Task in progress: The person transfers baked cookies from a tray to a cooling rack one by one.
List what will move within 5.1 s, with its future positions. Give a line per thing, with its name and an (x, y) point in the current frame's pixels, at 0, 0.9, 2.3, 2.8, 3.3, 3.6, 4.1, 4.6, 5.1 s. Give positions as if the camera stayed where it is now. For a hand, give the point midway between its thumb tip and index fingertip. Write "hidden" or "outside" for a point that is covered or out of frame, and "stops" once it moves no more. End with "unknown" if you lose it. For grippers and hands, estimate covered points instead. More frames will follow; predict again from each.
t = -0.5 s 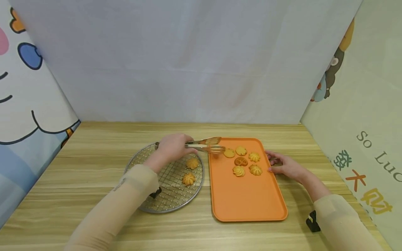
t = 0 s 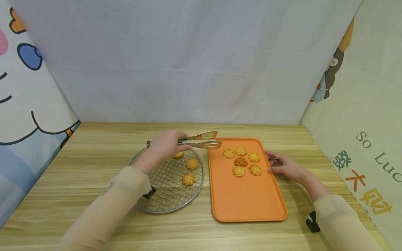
metal tongs: (190, 142) (173, 140) (148, 163) (150, 166) (150, 166) (148, 165) (150, 157) (159, 148) (175, 145)
pale smooth round cookie: (212, 144) (197, 140) (174, 162) (175, 165) stops
left hand: (189, 142) (172, 142) (149, 163) (150, 165) (150, 165) (149, 164) (151, 156) (159, 148) (174, 145)

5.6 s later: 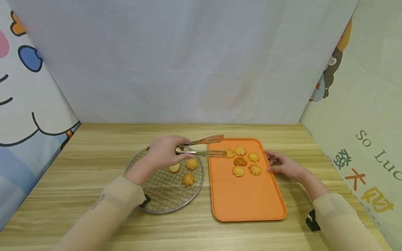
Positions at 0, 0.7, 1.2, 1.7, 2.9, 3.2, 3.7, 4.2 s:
metal tongs: (193, 148) (212, 158) (217, 163) stops
left hand: (190, 148) (207, 157) (212, 163) stops

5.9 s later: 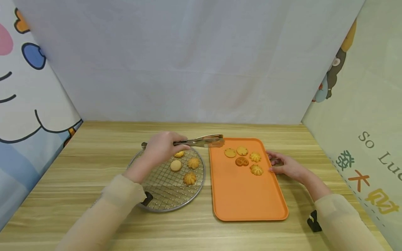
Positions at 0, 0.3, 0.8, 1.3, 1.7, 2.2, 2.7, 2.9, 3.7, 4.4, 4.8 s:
metal tongs: (192, 142) (179, 140) (160, 142) (144, 148) (138, 153) (138, 155) (139, 155) (138, 154) (138, 152) (145, 146) (153, 142)
swirled golden cookie: (218, 143) (208, 139) (191, 136) (175, 141) (167, 146) (166, 150) (167, 151) (166, 151) (163, 152) stops
left hand: (188, 143) (179, 141) (162, 143) (147, 148) (141, 152) (141, 155) (141, 155) (140, 154) (140, 152) (146, 146) (155, 142)

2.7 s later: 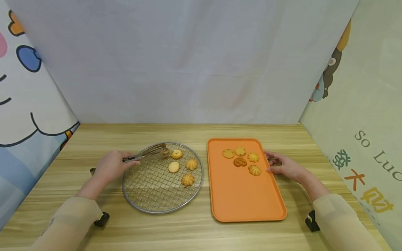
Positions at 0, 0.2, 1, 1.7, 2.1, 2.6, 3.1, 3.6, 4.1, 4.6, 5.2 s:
metal tongs: (136, 157) (135, 156) (136, 154) (142, 147) (151, 144) (171, 140) (190, 142) (201, 146) (207, 150) (209, 150) (210, 152)
left hand: (139, 157) (138, 156) (138, 154) (144, 148) (153, 144) (171, 141) (188, 142) (199, 145) (204, 150) (206, 151) (206, 152)

